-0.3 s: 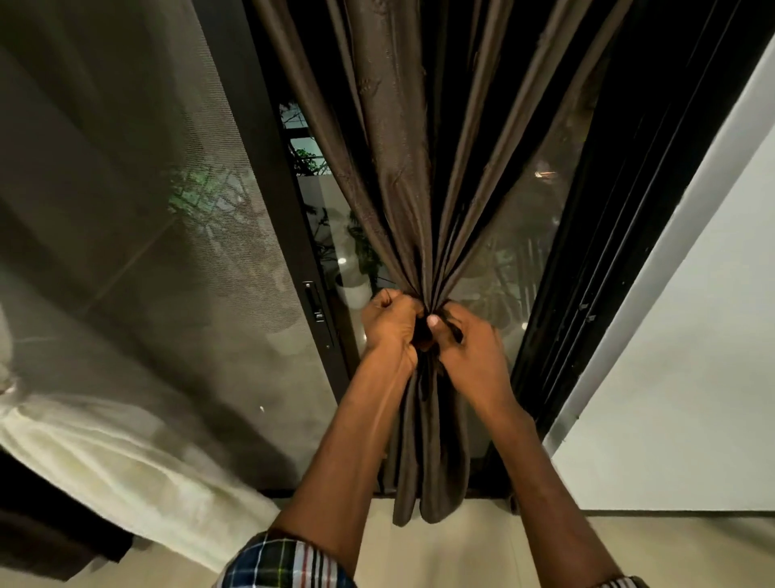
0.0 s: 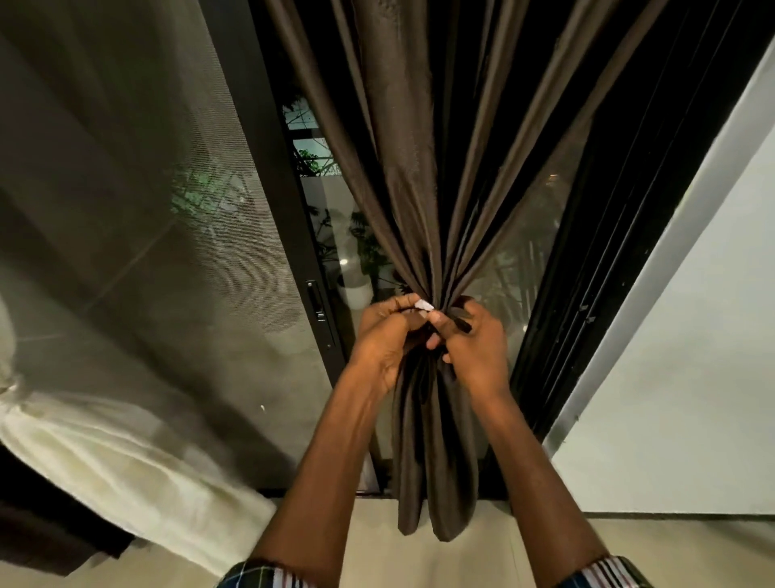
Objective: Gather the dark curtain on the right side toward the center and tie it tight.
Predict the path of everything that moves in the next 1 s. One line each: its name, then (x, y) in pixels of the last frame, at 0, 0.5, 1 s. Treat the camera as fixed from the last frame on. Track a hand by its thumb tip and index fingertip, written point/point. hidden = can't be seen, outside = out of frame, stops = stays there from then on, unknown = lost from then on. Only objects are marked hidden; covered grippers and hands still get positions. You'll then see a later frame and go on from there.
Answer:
dark brown curtain: (438, 206) (423, 213) (435, 203)
dark fabric tieback strap: (436, 319) (419, 327) (413, 323)
left hand: (422, 322)/(428, 310) (406, 327)/(401, 314) (398, 331)/(389, 294)
right hand: (429, 312)/(439, 321) (416, 323)/(424, 328) (438, 314)/(430, 319)

